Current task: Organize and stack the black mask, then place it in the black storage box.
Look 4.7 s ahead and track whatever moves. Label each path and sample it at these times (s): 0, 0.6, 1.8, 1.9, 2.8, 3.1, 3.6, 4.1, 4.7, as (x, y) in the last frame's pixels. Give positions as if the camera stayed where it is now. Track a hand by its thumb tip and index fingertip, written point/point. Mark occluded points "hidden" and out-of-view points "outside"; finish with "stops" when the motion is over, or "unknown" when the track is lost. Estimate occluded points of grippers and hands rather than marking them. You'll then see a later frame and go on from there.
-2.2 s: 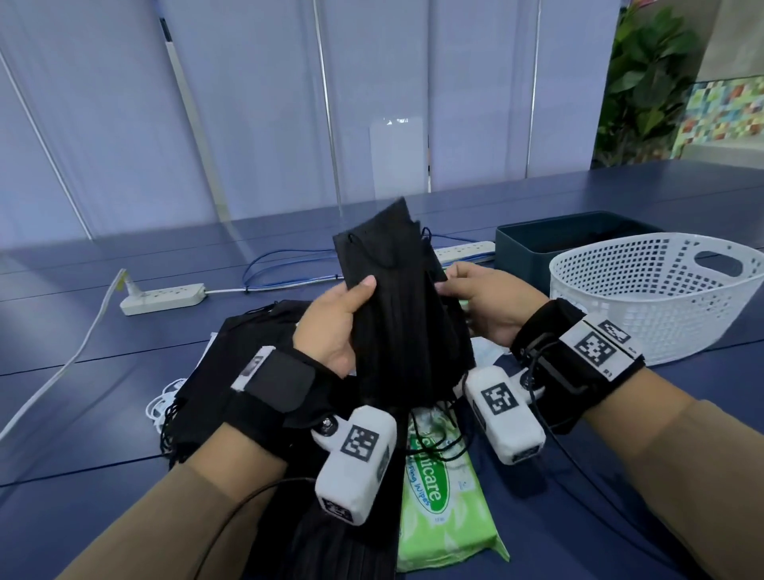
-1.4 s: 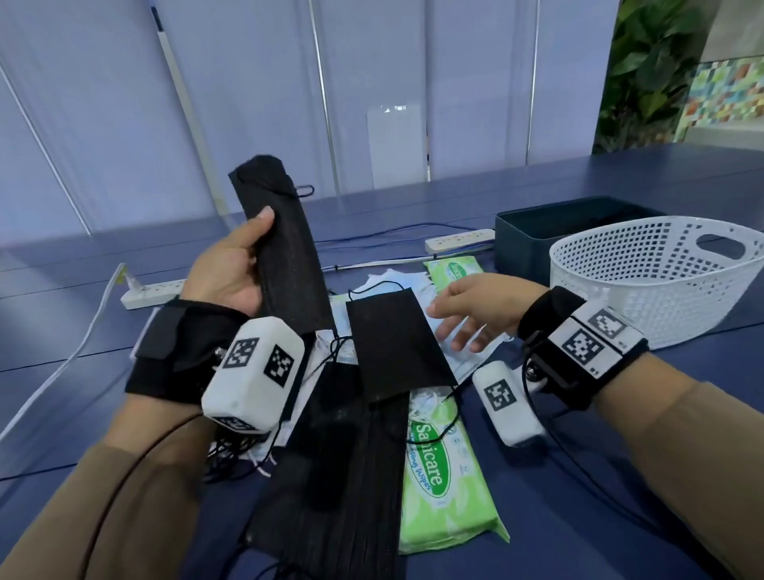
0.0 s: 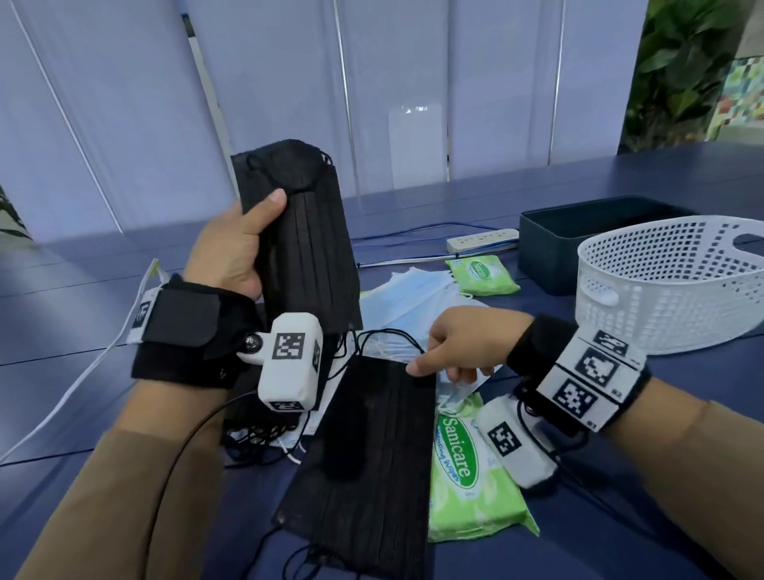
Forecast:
stack of black masks: (298, 239) (332, 231) (425, 260) (427, 256) (432, 275) (435, 291) (437, 308) (424, 315) (419, 307)
black face masks: (364, 460) (417, 348) hidden hidden hidden hidden hidden hidden hidden
left hand: (287, 194)/(293, 194) (302, 188)/(335, 191) (417, 251)/(376, 205) (425, 265)/(382, 206) (434, 265)/(436, 245) (428, 283)/(436, 264) (433, 307)/(435, 292) (421, 307)/(419, 291) (410, 296)/(410, 286)
right hand: (403, 371)/(440, 375) (442, 280)/(443, 288) (460, 200)/(443, 196) (454, 212)/(458, 177) (444, 258)/(463, 136) (470, 204)/(488, 117) (454, 220)/(449, 155) (491, 199)/(489, 124) (459, 264)/(440, 220)

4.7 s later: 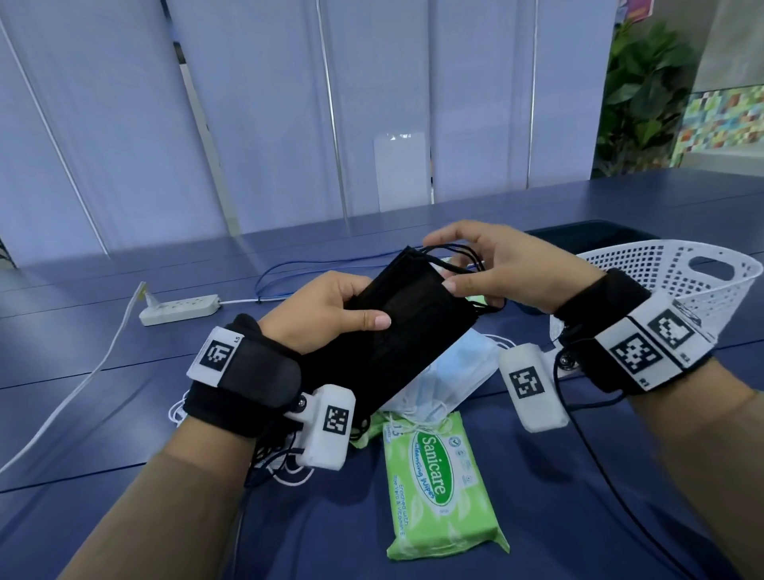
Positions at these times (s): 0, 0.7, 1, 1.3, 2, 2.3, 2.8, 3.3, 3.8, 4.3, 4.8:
stack of black masks: (401, 329) (395, 308) (379, 287) (399, 282) (379, 323) (368, 324) (377, 327) (377, 335) (373, 324) (380, 331) (379, 275)
black face masks: hidden hidden hidden hidden (274, 381) (270, 380) (268, 383) (226, 345) hidden hidden hidden
left hand: (392, 318)/(393, 309) (382, 274)/(396, 283) (363, 257)/(381, 258) (359, 251)/(380, 272) (260, 365)/(233, 371) (237, 345)/(230, 347) (259, 372)/(239, 367) (217, 311)/(223, 292) (333, 320)/(349, 293) (349, 317)/(352, 295) (355, 258)/(356, 245)
right hand: (438, 288)/(419, 247) (485, 200)/(483, 190) (416, 270)/(384, 296) (419, 277)/(404, 263) (392, 316)/(369, 296) (379, 316)/(359, 298) (391, 318)/(372, 299) (396, 327)/(377, 310) (404, 321)/(381, 311) (391, 314)/(378, 306) (379, 249)/(392, 228)

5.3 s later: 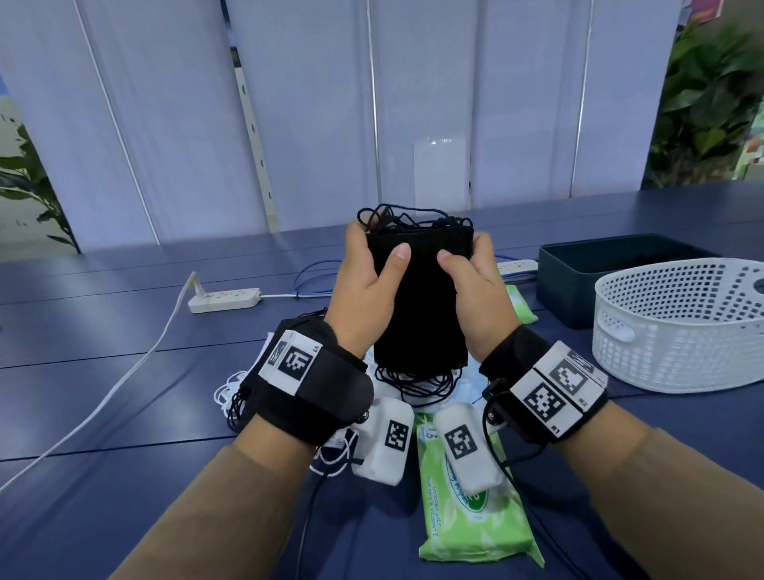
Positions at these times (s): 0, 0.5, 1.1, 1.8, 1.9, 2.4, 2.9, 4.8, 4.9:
stack of black masks: (420, 299) (421, 304) (445, 316) (464, 329) (464, 327) (443, 321) (404, 293) (614, 251) (615, 259)
left hand: (403, 241)/(390, 222) (403, 252)/(387, 192) (440, 266)/(405, 191) (464, 285)/(441, 210) (466, 284)/(455, 223) (428, 245)/(444, 233) (345, 227)/(359, 230) unknown
right hand: (437, 249)/(443, 246) (425, 240)/(429, 247) (464, 207)/(471, 208) (459, 219)/(469, 251) (471, 196)/(486, 226) (504, 189)/(496, 167) (416, 272)/(404, 279) (667, 226)/(663, 221) (660, 239)/(650, 233)

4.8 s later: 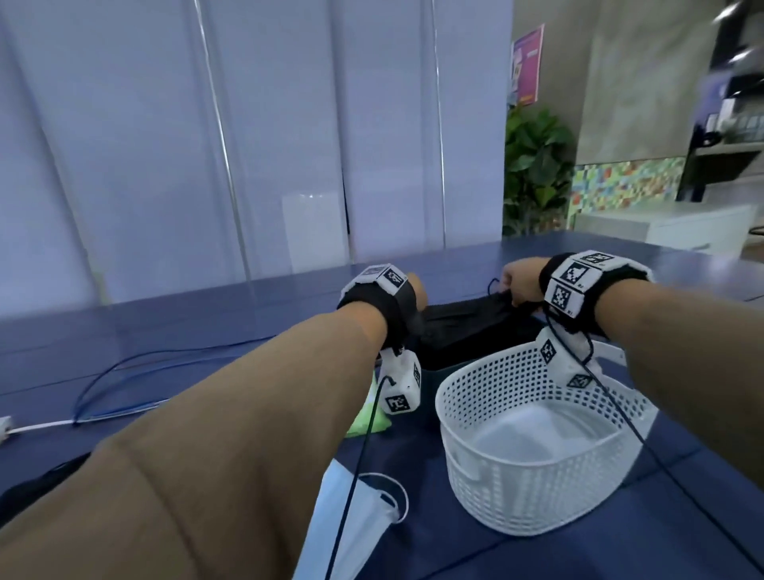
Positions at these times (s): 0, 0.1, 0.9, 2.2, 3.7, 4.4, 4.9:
stack of black masks: (468, 325) (471, 333) (467, 346) hidden hidden hidden hidden
stack of black masks: hidden hidden hidden outside outside (153, 551) (159, 547)
right hand: (510, 299)/(507, 292) (507, 311)/(498, 303) (490, 339)/(513, 335) outside/(62, 578) (24, 514)/(12, 521) (186, 515)/(158, 508) (192, 511)/(163, 506)

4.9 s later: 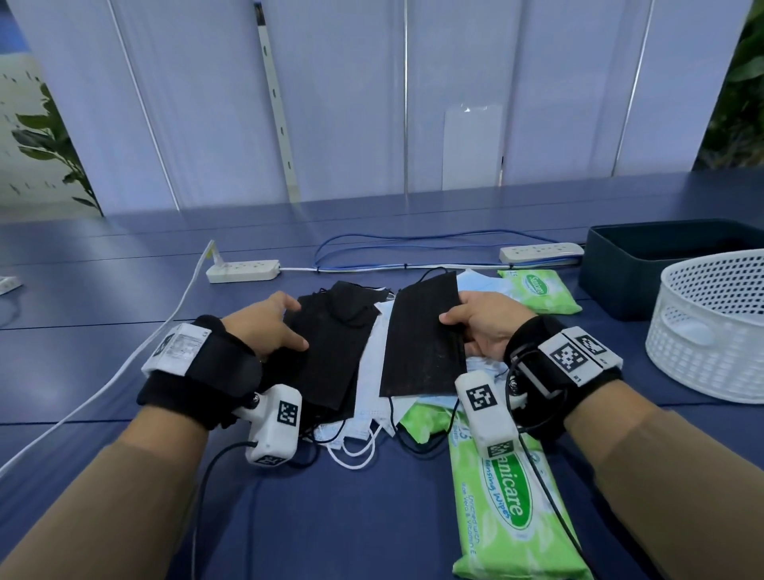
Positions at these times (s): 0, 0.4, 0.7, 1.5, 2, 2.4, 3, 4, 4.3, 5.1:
stack of black masks: (424, 337) (425, 337) (428, 336) (433, 332) (440, 332) (440, 332) (438, 332) (449, 290) (440, 289) (444, 298)
black face mask: (328, 344) (307, 328) (355, 235) hidden hidden hidden hidden hidden hidden hidden
black face mask: hidden (330, 375) (330, 375) (330, 375) (344, 345) (387, 334) hidden hidden hidden hidden
left hand: (305, 345)/(298, 311) (290, 313)/(298, 284) (322, 254)/(341, 219) (399, 332)/(422, 314) (353, 332)/(339, 339) (411, 356)/(388, 321) (400, 339)/(383, 326) (422, 290)/(433, 253) (420, 285)/(440, 258) (405, 243)/(418, 210)
right hand: (442, 322)/(430, 312) (445, 322)/(430, 312) (447, 321)/(433, 312) (440, 314)/(427, 303) (453, 323)/(437, 310) (452, 325)/(438, 311) (449, 327)/(440, 314) (465, 278)/(435, 277) (458, 271)/(437, 263) (457, 295)/(434, 264)

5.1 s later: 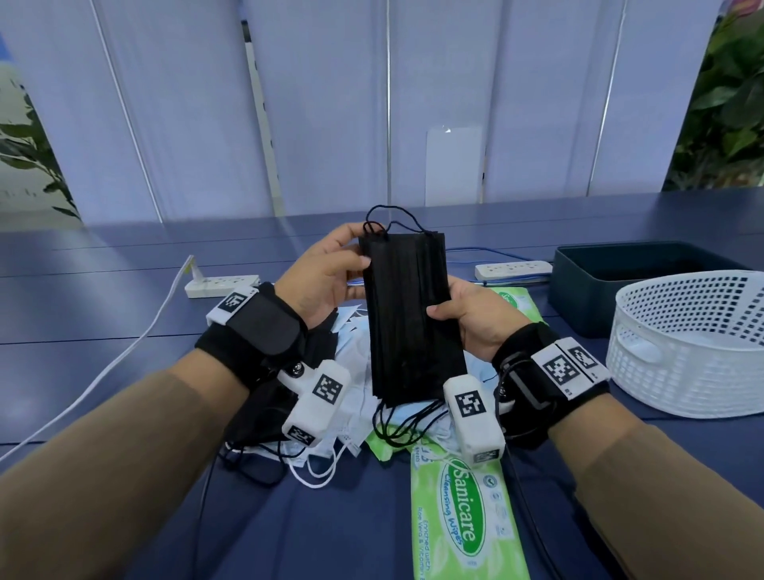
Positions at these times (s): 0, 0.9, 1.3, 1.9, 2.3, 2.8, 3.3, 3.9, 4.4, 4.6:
stack of black masks: (411, 317) (407, 305) (414, 286) (417, 332) (415, 344) (432, 344) (416, 335) (415, 348) (416, 350) (438, 349)
black face mask: (272, 407) (272, 407) (272, 407) (287, 378) (286, 378) (379, 307) hidden hidden hidden hidden
black face mask: hidden hidden hidden hidden hidden (301, 413) (301, 413) (298, 384) (326, 391) (372, 340)
left hand: (372, 264)/(385, 233) (370, 174)/(369, 182) (408, 144)/(431, 145) (290, 354)/(266, 352) (265, 353)/(247, 343) (380, 264)/(399, 251) (401, 290)/(406, 291) (293, 353)/(285, 348) (314, 322)/(317, 313) (356, 256)/(353, 241)
right hand: (425, 314)/(402, 284) (430, 306)/(404, 280) (433, 274)/(411, 266) (424, 311)/(412, 305) (428, 325)/(413, 316) (430, 324)/(416, 313) (453, 285)/(415, 301) (433, 331)/(419, 319) stops

